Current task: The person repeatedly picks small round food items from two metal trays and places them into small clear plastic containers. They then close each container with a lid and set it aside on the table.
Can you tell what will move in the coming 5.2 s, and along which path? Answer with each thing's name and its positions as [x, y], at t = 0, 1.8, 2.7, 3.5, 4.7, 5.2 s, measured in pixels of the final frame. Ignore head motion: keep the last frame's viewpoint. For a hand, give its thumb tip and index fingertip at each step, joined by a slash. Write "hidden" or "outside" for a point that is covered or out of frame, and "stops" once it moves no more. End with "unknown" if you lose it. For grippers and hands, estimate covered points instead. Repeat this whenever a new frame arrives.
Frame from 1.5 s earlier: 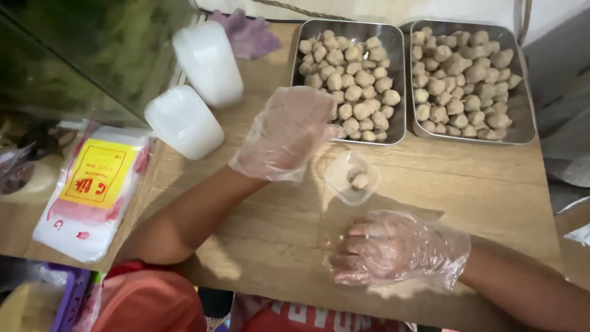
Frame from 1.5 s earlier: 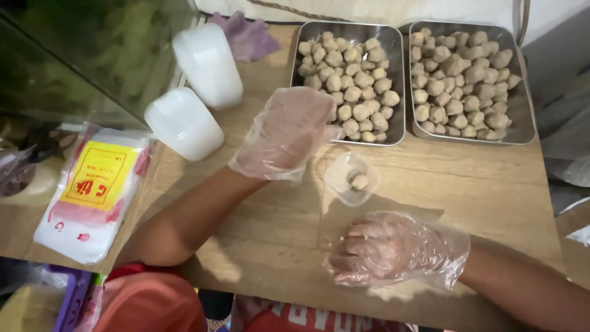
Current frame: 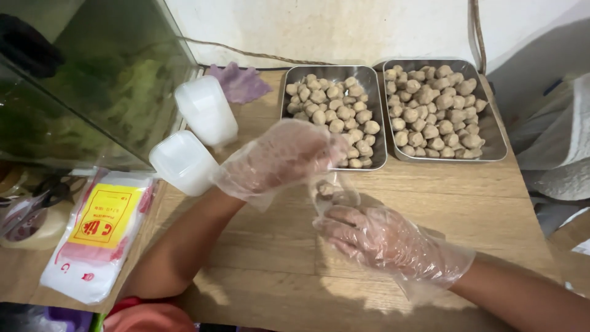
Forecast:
clear plastic lid: hidden hidden hidden hidden [177, 151] [204, 155]
left hand: [336, 162]/[331, 167] [316, 139]/[311, 130] [337, 196]/[340, 199] [203, 158]/[154, 136] [189, 178]/[161, 149] [200, 165]/[223, 153]
right hand: [335, 232]/[322, 220] [324, 218]/[323, 214] [346, 266]/[331, 251] [338, 226]/[329, 217] [339, 228]/[330, 217] [346, 227]/[336, 208]

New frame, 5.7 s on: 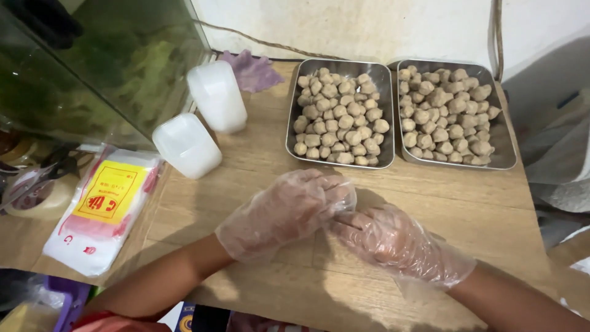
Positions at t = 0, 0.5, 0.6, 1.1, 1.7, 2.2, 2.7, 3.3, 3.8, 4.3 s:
small clear plastic container: [336, 199] [337, 207] [337, 211] [348, 202] [343, 201] [341, 200] [344, 199] [355, 212] [373, 221] [395, 233]
clear plastic lid: [335, 196] [337, 203] [337, 207] [348, 200] [343, 199] [341, 198] [344, 197] [356, 210] [373, 220] [396, 233]
small clear plastic container: hidden hidden hidden hidden hidden hidden hidden [209, 82] [208, 76] [274, 111]
left hand: [337, 205]/[350, 188] [331, 232]/[348, 203] [330, 235]/[343, 206] [340, 229]/[337, 217] [336, 229]/[330, 205] [334, 224]/[327, 203] [327, 214]/[322, 201] [341, 228]/[355, 212] [360, 272]/[389, 253] [341, 254]/[347, 245]
right hand: [343, 231]/[332, 221] [368, 234]/[368, 219] [374, 217]/[373, 204] [387, 192]/[383, 181] [338, 226]/[344, 182] [333, 224]/[339, 184] [339, 191]/[337, 163] [224, 92]/[236, 95] [238, 68]/[221, 62] [277, 134]/[280, 129]

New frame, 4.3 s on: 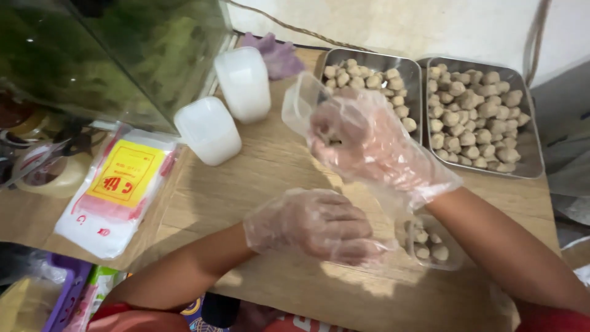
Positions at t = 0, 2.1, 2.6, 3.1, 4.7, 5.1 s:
small clear plastic container: [432, 243] [410, 233] [406, 232] [416, 237] hidden hidden
clear plastic lid: [433, 243] [410, 232] [406, 231] [416, 236] hidden hidden
small clear plastic container: [309, 104] [325, 184] stops
left hand: [372, 259]/[379, 250] [361, 233]/[389, 238] [358, 222]/[383, 232] [360, 233]/[397, 240] [329, 139]/[327, 145] [377, 135]/[394, 118]
right hand: [311, 129]/[314, 124] [446, 276]/[429, 219] [441, 201]/[384, 235] [412, 158]/[391, 165] [409, 179]/[393, 169] [441, 182]/[410, 184]

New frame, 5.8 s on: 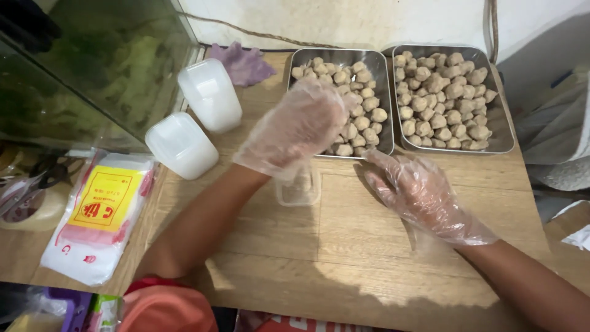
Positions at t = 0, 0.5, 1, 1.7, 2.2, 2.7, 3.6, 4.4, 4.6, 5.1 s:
small clear plastic container: [298, 184] [299, 183] [342, 187] stops
small round meatball: hidden [297, 182] [345, 193] stops
left hand: [344, 135]/[332, 133] [302, 204]/[298, 195] [347, 192]/[328, 190] [347, 146]/[336, 136] [333, 173]/[322, 172] [346, 203]/[326, 200] [284, 128]/[288, 135] [342, 169]/[330, 163] [341, 172]/[338, 170] [329, 145]/[319, 132]
right hand: [373, 178]/[369, 156] [372, 178]/[365, 155] [372, 178]/[367, 154] [381, 169]/[378, 159] stops

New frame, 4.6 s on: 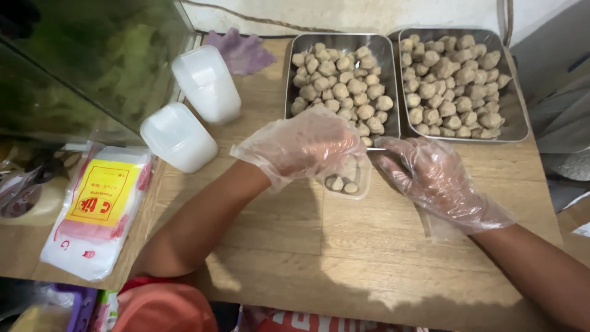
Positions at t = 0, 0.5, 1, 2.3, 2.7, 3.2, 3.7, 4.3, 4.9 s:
clear plastic lid: hidden hidden hidden hidden [164, 132] [162, 128] [277, 183] [347, 174] [343, 177]
small round meatball: hidden hidden [350, 138] [349, 168] stops
left hand: [344, 162]/[340, 160] [331, 134]/[321, 121] [354, 144]/[349, 136] [185, 156]/[134, 116] [183, 160]/[148, 119] [175, 159]/[161, 99] [281, 220]/[311, 141] [335, 204]/[340, 153] [335, 201]/[334, 168]
right hand: [384, 162]/[382, 147] [383, 160]/[381, 147] [386, 166]/[383, 150] [380, 159]/[380, 140] [381, 159]/[379, 139] [380, 158]/[379, 141] [387, 148]/[377, 144] [383, 160]/[387, 143] [381, 161]/[378, 157]

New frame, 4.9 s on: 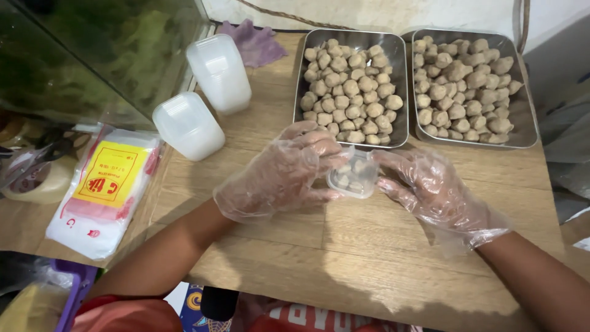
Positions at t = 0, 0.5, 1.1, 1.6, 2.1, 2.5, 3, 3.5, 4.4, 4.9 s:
small clear plastic container: [352, 174] [367, 193] [394, 229] [407, 239] hidden hidden hidden hidden hidden hidden
clear plastic lid: [352, 172] [366, 193] [393, 228] [407, 238] hidden hidden hidden hidden hidden hidden
small clear plastic container: hidden hidden [206, 56] [206, 37] [278, 90] [339, 151] [364, 165] [364, 166] [353, 163] [358, 165]
small round meatball: hidden hidden hidden hidden hidden hidden hidden hidden [356, 121] [350, 151]
left hand: [343, 196]/[343, 163] [353, 212]/[362, 176] [362, 245]/[384, 207] [365, 252]/[387, 220] [363, 266]/[387, 243] [360, 282]/[383, 265] [367, 238]/[381, 223] [342, 98]/[321, 93] [358, 137]/[349, 123] [347, 171]/[337, 165]
right hand: [391, 159]/[390, 154] [347, 116]/[290, 124] [233, 47]/[230, 37] [214, 50]/[226, 62] [305, 93]/[277, 90] [378, 140]/[336, 161] [396, 158]/[366, 160] [391, 157]/[359, 172] [384, 158]/[355, 167] [385, 157]/[351, 165]

